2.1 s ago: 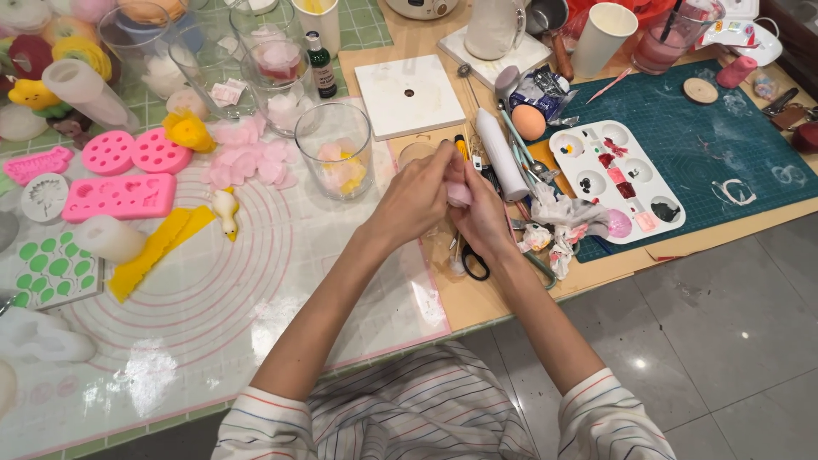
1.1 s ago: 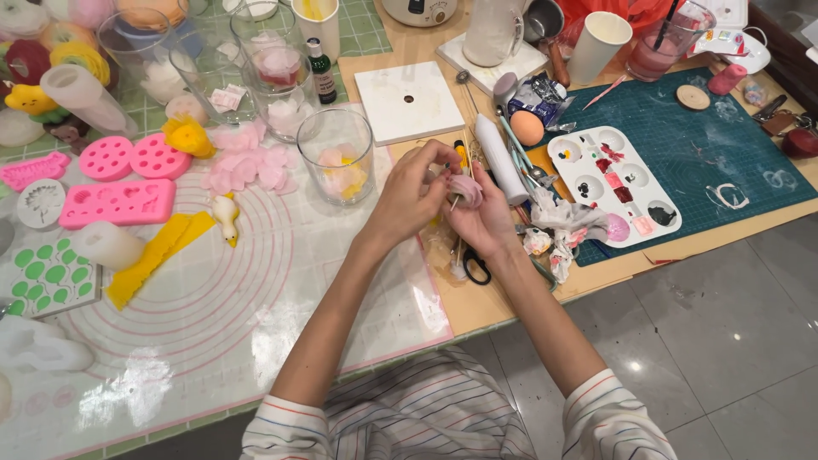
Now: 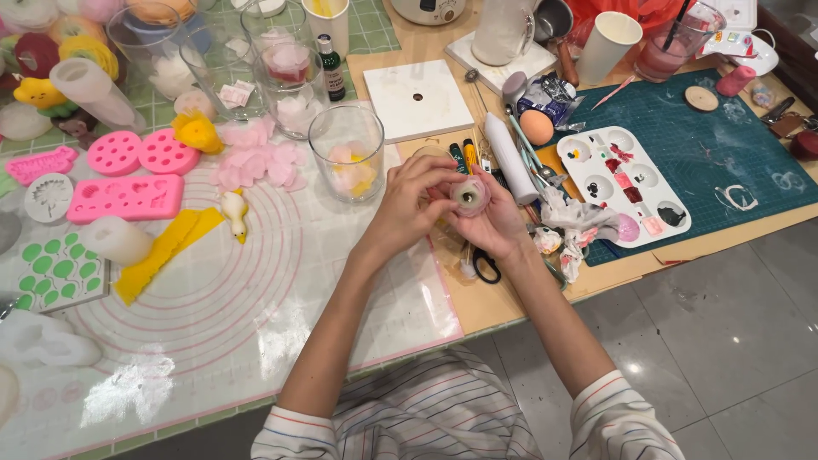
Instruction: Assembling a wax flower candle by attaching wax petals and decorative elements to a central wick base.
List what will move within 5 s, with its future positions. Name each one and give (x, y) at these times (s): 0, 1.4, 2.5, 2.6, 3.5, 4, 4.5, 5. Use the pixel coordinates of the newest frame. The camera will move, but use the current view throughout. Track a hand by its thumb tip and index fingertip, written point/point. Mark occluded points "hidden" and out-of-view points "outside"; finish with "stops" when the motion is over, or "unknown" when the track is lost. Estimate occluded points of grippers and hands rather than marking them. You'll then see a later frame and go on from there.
pink wax flower candle with wick: (469, 195) (466, 203) (465, 204) (468, 203) (479, 198) (497, 187) (497, 209) (489, 221)
left hand: (453, 208)/(461, 182) (453, 201)/(458, 175) (457, 195)/(462, 183) (458, 193)/(462, 181) (347, 187)/(353, 182) (364, 151)/(364, 148) (359, 161)/(361, 161) (356, 149)/(357, 147)
right hand: (481, 166)/(450, 167) (472, 173)/(442, 176) (473, 175)/(449, 176) (474, 175)/(452, 174) (488, 173)/(462, 166) (509, 160)/(492, 156) (503, 184)/(485, 180) (494, 197)/(479, 191)

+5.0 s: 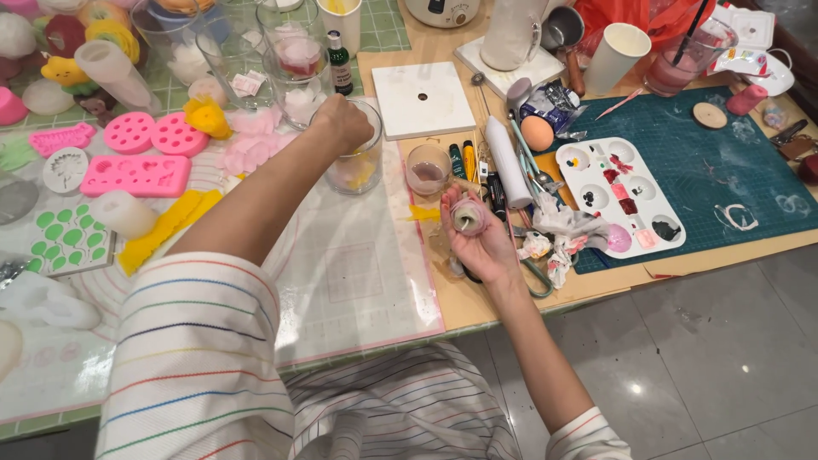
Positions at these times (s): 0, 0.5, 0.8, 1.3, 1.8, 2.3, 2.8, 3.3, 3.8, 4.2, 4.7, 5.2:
thin pale pink wax petal: hidden hidden hidden (354, 119) (415, 135) (419, 146) (422, 157) (435, 175) (450, 197) (464, 217) hidden hidden
left hand: (348, 141)/(350, 140) (347, 142)/(349, 134) (353, 145)/(358, 141) (343, 120)/(360, 115) (426, 143)/(426, 141) (421, 157)/(420, 155) (418, 154)/(421, 150) (422, 161)/(421, 157) (456, 182)/(453, 181) (456, 211)/(458, 208) (446, 216)/(449, 211) (441, 218)/(447, 212)
right hand: (475, 194)/(460, 186) (473, 196)/(455, 190) (472, 198)/(455, 191) (473, 197)/(454, 191) (470, 197)/(456, 200) (470, 196)/(456, 201) (472, 197)/(457, 203) (470, 198)/(457, 205) (473, 195)/(450, 192) (474, 196)/(456, 197) (470, 202)/(454, 198) (467, 200)/(445, 194)

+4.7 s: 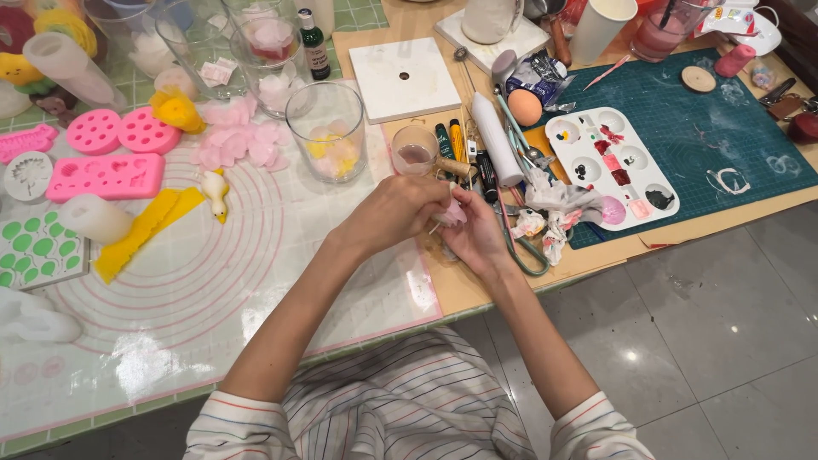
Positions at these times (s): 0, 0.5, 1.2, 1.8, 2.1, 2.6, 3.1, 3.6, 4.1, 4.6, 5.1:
pink wax flower candle with wick: (450, 213) (449, 215) (450, 219) (451, 217) (452, 221) (450, 210) (456, 208) (460, 204) (452, 208) (467, 201) (463, 200)
left hand: (436, 208)/(439, 202) (430, 211)/(437, 203) (435, 207)/(442, 202) (438, 207)/(447, 202) (445, 221)/(454, 211) (433, 191)/(442, 189) (433, 190)/(445, 184) (444, 192)/(453, 175) (451, 190)/(456, 176) (447, 183)/(444, 170) (446, 197)/(452, 180)
right hand: (460, 190)/(443, 187) (456, 188)/(433, 184) (458, 188)/(436, 188) (461, 187)/(441, 186) (452, 196)/(438, 193) (467, 181)/(443, 181) (469, 177)/(447, 177) (473, 176)/(449, 169) (465, 179)/(437, 174) (482, 175)/(436, 173) (470, 177)/(448, 176)

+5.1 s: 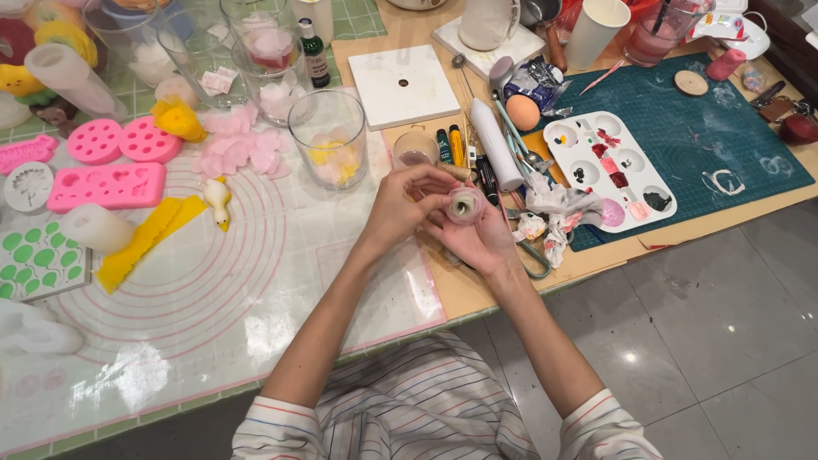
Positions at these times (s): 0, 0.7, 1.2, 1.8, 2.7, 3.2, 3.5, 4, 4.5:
pink wax flower candle with wick: (464, 206) (459, 206) (458, 207) (456, 209) (454, 212) stops
left hand: (448, 203)/(454, 186) (441, 206)/(450, 182) (438, 208)/(448, 185) (433, 214)/(447, 186) (438, 209)/(447, 186) (438, 206)/(446, 195) (417, 171)/(425, 161) (333, 167)/(330, 160) (337, 176)/(330, 163)

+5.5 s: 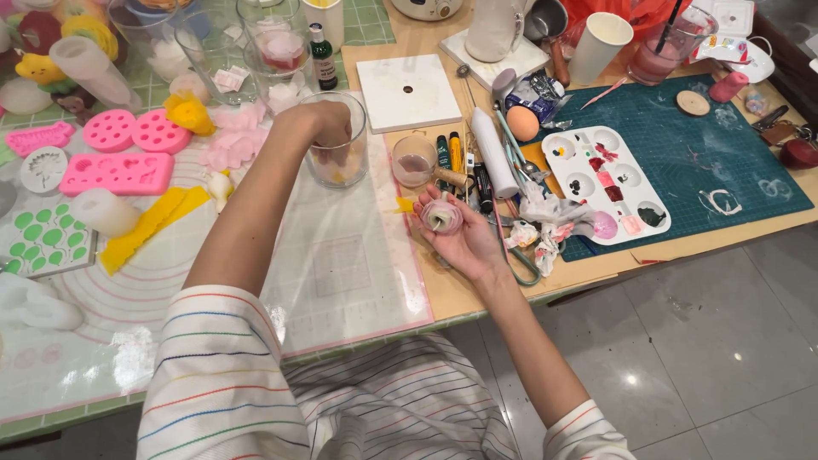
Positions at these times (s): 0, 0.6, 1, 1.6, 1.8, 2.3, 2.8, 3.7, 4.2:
thin pale pink wax petal: hidden hidden (345, 115) (423, 135) (424, 145) (421, 145) (418, 146) hidden hidden
left hand: (338, 164)/(337, 153) (337, 174)/(333, 158) (340, 123)/(333, 119) (419, 130)/(425, 122) (410, 138)/(427, 134) (412, 154)/(413, 150) (417, 142)/(419, 141) (442, 206)/(444, 202) (435, 210)/(441, 206)
right hand: (453, 195)/(429, 187) (455, 195)/(430, 189) (456, 197)/(436, 189) (458, 192)/(436, 186) (457, 192)/(435, 181) (456, 189)/(434, 189) (459, 188)/(437, 188) (460, 190)/(439, 189) (457, 199)/(449, 207)

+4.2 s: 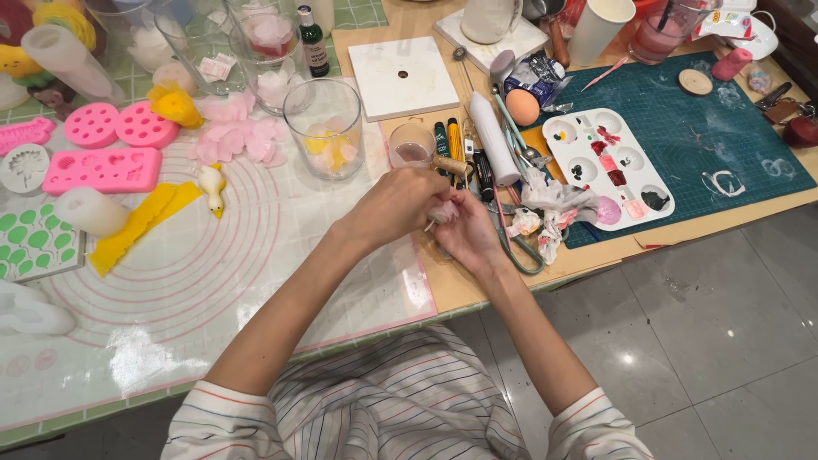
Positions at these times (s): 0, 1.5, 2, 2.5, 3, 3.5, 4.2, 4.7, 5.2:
pink wax flower candle with wick: (444, 212) (447, 209) (452, 207) (445, 158) (420, 145) (435, 163) stops
left hand: (431, 204)/(436, 200) (431, 189)/(452, 177) (439, 192)/(452, 183) (418, 130)/(431, 112) (400, 130)/(405, 118) (411, 150)/(414, 132) (417, 167)/(422, 143) stops
right hand: (452, 190)/(445, 199) (454, 185)/(434, 174) (461, 178)/(438, 167) (459, 131)/(434, 128) (430, 113)/(389, 120) (435, 139)/(410, 137) (436, 142)/(403, 139) (436, 144)/(402, 145) (434, 144)/(400, 145)

